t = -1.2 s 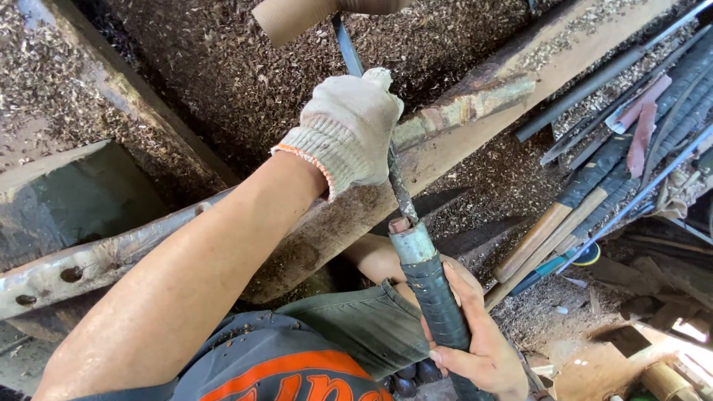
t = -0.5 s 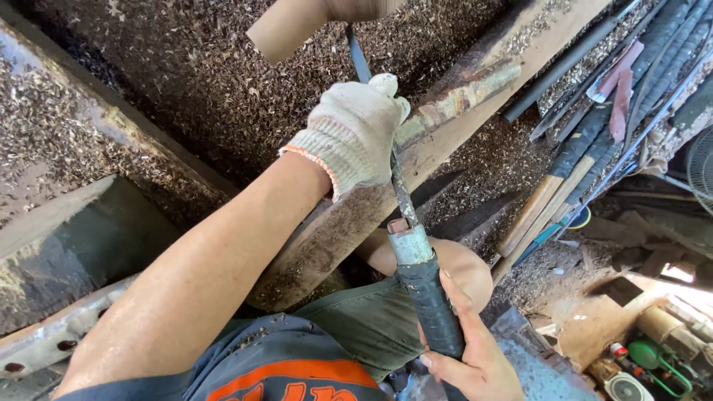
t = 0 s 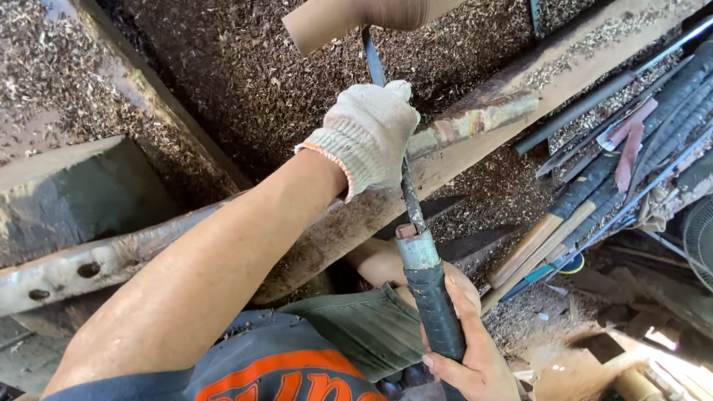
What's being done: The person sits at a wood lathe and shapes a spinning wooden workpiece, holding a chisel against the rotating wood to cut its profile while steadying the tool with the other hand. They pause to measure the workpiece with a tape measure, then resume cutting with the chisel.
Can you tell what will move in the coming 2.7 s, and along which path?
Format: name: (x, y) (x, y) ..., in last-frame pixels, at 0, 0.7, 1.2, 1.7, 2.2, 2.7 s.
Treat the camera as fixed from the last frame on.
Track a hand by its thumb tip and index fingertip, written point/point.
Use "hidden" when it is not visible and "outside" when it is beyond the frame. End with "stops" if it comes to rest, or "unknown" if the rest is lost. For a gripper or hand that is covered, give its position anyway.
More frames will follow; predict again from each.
long chisel with black wrapped handle: (417, 222) (422, 222) (417, 225) (405, 233) (405, 228) (413, 225)
left hand: (385, 170)/(383, 138) (388, 169)/(384, 135) (386, 171)/(390, 137) (382, 173)/(399, 133) (382, 171)/(387, 140) (386, 169)/(381, 145)
right hand: (429, 363)/(447, 280) (440, 356)/(452, 272) (426, 369)/(444, 287) (393, 383)/(423, 307) (398, 375)/(424, 298) (420, 363)/(435, 289)

